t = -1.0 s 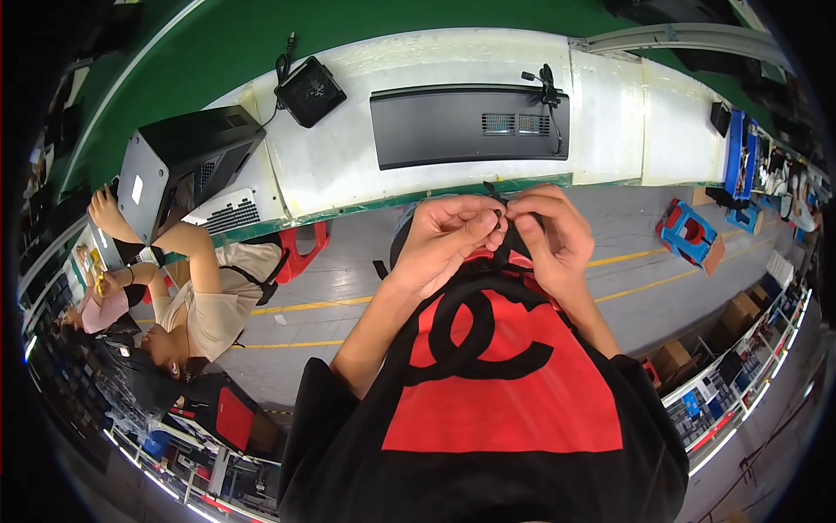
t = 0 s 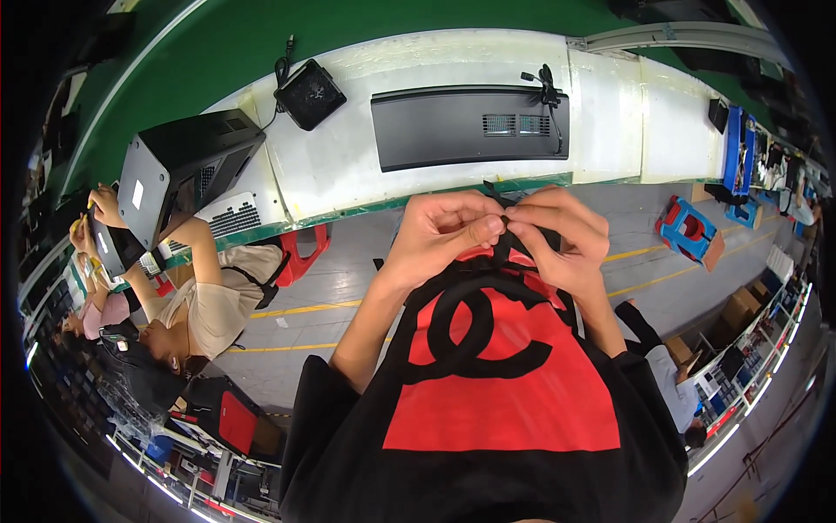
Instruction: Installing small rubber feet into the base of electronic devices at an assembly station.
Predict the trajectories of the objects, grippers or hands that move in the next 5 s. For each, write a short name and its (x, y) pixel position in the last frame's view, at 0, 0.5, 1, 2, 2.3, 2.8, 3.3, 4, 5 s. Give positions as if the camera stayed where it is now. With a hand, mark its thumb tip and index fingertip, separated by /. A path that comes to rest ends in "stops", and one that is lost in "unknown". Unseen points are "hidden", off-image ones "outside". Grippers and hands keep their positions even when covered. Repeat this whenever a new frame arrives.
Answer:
black vented device with power cord: (470, 127) (470, 127) (470, 127) (463, 121) (481, 114) (474, 129) (463, 134) outside outside
left hand: (495, 222)/(503, 217) (444, 188)/(452, 188) (394, 184)/(408, 191) (364, 134)/(373, 130) (347, 118)/(359, 130) (348, 141)/(360, 153) (348, 143)/(365, 145) (341, 52)/(357, 58) (160, 229)/(172, 223)
right hand: (516, 225)/(518, 212) (500, 161)/(500, 157) (488, 159)/(487, 155) (547, 135)/(533, 130) (591, 112)/(569, 118) (562, 125)/(561, 117) (550, 95)/(531, 105) outside outside

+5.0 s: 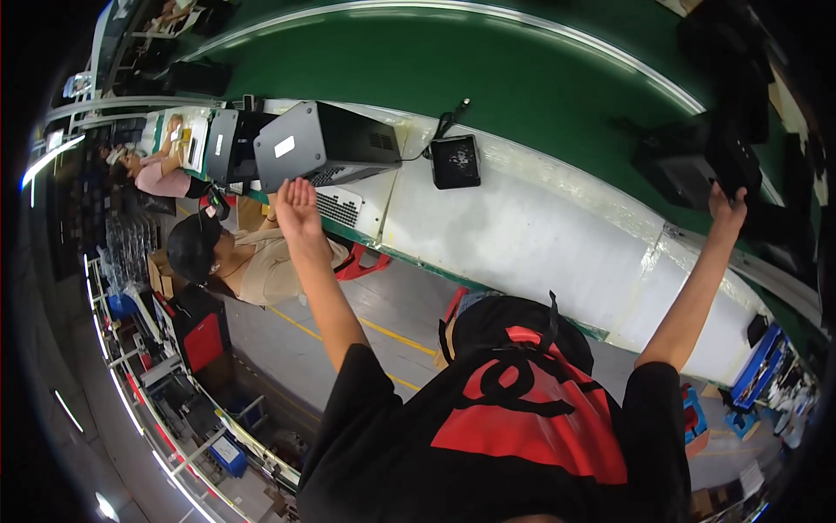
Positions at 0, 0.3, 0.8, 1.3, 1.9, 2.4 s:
black vented device with power cord: (695, 160) (703, 160) (706, 178) stops
black vented device with power cord: (324, 146) (325, 146) (330, 130) (331, 65) (590, 267) (549, 258)
left hand: (284, 180)/(293, 179) (286, 162)/(289, 162) (287, 131)/(290, 124) (255, 98)/(261, 82) (516, 219)/(536, 218) (474, 232)/(482, 229)
right hand: (742, 188)/(734, 177) (740, 184)/(733, 174) (705, 257)/(701, 249) (584, 215)/(555, 216) (684, 313)/(675, 292) (633, 253)/(636, 260)

